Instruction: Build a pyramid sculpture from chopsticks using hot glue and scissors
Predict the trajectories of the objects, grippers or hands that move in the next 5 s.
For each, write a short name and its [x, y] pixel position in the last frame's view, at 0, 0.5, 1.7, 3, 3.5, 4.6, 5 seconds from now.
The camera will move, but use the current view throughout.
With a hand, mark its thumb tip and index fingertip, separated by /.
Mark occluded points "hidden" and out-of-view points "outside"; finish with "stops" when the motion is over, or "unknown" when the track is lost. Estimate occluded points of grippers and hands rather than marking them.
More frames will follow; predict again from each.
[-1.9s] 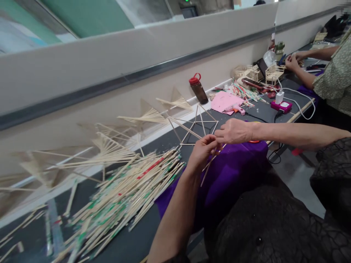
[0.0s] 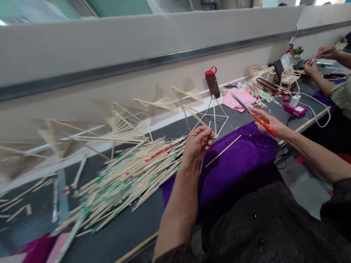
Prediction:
scissors with red and yellow handles: [256, 117] [210, 125] [215, 135] [215, 132] stops
wooden chopstick: [205, 148] [187, 135] [193, 139] [196, 135] [197, 134] stops
left hand: [214, 131]/[210, 132] [190, 126]/[188, 128] [201, 130]/[200, 135] [202, 129]/[201, 135] [202, 131]/[202, 134] [203, 129]/[205, 140] [202, 129]/[202, 136]
right hand: [256, 129]/[250, 111] [212, 141]/[207, 121] [215, 137]/[206, 131] [216, 138]/[208, 132] [214, 135]/[209, 131] [214, 137]/[208, 133] [212, 143]/[206, 130]

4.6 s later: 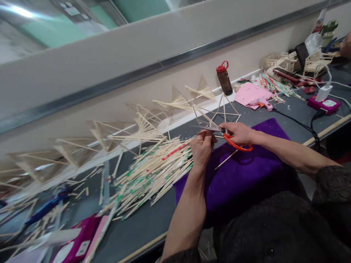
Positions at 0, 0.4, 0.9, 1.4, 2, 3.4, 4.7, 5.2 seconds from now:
left hand: [212, 129]/[215, 141] [211, 129]/[212, 137] [211, 130]/[214, 140] [211, 131]/[213, 137] [211, 130]/[215, 138] [212, 130]/[215, 134] stops

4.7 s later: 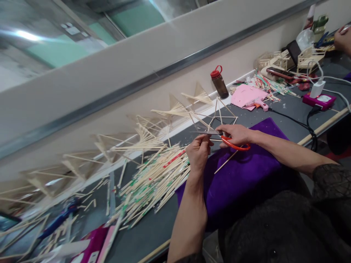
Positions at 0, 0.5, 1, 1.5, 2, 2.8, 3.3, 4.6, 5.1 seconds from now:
right hand: [221, 147]/[216, 134] [223, 143]/[216, 135] [222, 143]/[216, 133] [221, 147]/[216, 134] [222, 139]/[217, 134] [222, 145]/[217, 134] [221, 140]/[217, 134] [222, 141]/[217, 134] [221, 147]/[215, 133]

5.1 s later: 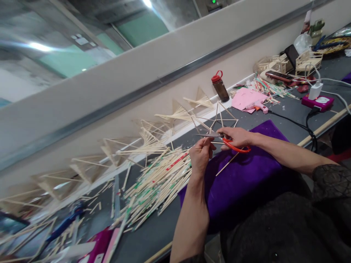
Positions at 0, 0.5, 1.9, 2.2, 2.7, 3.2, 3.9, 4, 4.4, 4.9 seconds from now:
scissors with red and yellow handles: [224, 138] [223, 138] [223, 138] [222, 139] [223, 139] [223, 139] [241, 116] [247, 115] [257, 126] [258, 129]
wooden chopstick: [207, 140] [207, 140] hidden [206, 141] [207, 142] [207, 141] [203, 140] [201, 140] [201, 139] [208, 157]
right hand: [222, 149]/[216, 136] [224, 144]/[218, 138] [225, 143]/[218, 139] [224, 144]/[218, 138] [223, 151]/[216, 138] [224, 144]/[218, 139] [235, 119]/[235, 109] [243, 120]/[244, 108] [260, 129]/[260, 118] [258, 128]/[262, 126]

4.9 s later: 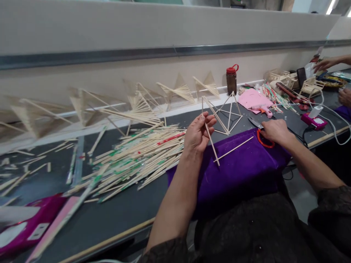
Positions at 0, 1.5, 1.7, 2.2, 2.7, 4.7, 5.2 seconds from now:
wooden chopstick: [211, 142] [206, 142] [206, 141] [212, 145] [215, 105] [213, 117] [213, 117]
wooden chopstick: [234, 149] [220, 139] [212, 150] [214, 153] [221, 152] stops
left hand: [206, 113]/[207, 114] [200, 109]/[199, 112] [198, 110]/[200, 112] [206, 120]/[207, 118] [208, 118]/[211, 126] [226, 127]/[223, 126] [227, 128]/[223, 127]
right hand: [261, 130]/[264, 129] [222, 143]/[222, 142] [215, 147]/[217, 146] [216, 150]/[210, 151] [216, 103]/[210, 103] unknown

